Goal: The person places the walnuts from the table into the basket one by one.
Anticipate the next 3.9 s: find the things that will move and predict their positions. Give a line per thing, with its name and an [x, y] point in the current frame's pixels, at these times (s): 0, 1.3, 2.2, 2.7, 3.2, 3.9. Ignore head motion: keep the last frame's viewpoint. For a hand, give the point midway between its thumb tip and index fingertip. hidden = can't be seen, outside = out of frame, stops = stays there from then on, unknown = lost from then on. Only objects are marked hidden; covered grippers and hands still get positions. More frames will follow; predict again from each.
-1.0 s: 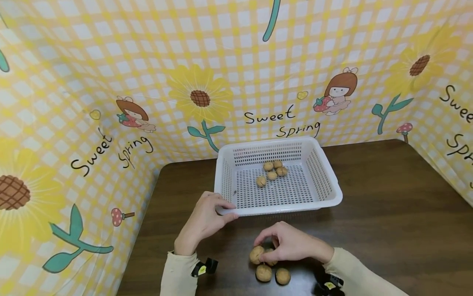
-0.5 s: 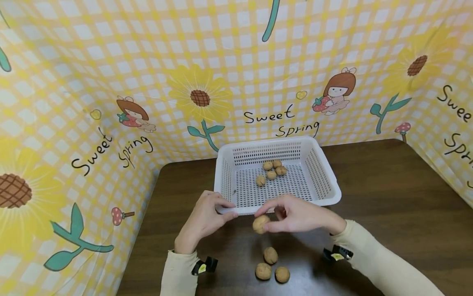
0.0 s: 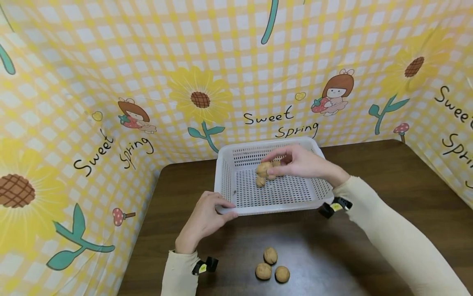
right hand: [257, 168] [252, 171] [256, 160] [253, 203] [262, 247] [260, 254]

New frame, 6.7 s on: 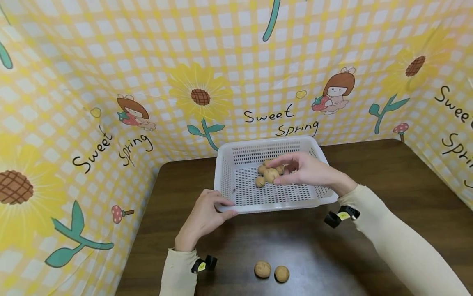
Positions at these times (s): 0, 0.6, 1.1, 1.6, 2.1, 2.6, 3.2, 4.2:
brown walnut: [271, 174] [271, 152] [280, 150] [288, 161] stops
right hand: [263, 176] [261, 150] [268, 149] [280, 162] [278, 161] [273, 157] [266, 163] [275, 177]

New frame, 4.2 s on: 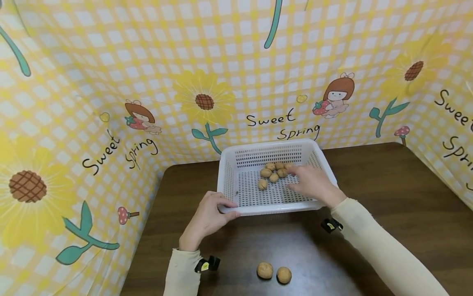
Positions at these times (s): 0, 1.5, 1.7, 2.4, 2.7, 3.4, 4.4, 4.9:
brown walnut: [284, 275] [283, 275] [284, 274] [286, 253] [286, 215] [275, 156] [276, 168] [276, 168]
right hand: [277, 179] [276, 269] [275, 270] [278, 251] [279, 213] [266, 154] [266, 159] [254, 206]

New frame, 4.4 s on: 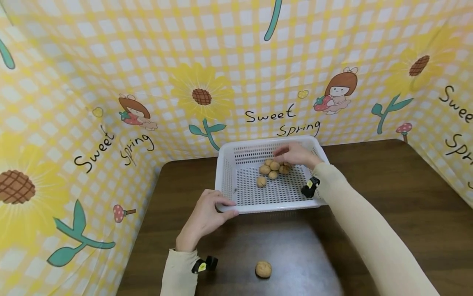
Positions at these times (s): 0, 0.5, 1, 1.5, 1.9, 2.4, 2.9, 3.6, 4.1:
brown walnut: [263, 269] [263, 269] [263, 269] [263, 269] [263, 270] [265, 271] [272, 227] [272, 164] [274, 178]
right hand: [265, 157] [253, 205] [258, 258] [258, 265] [256, 269] [257, 268] [264, 225] [264, 162] [266, 176]

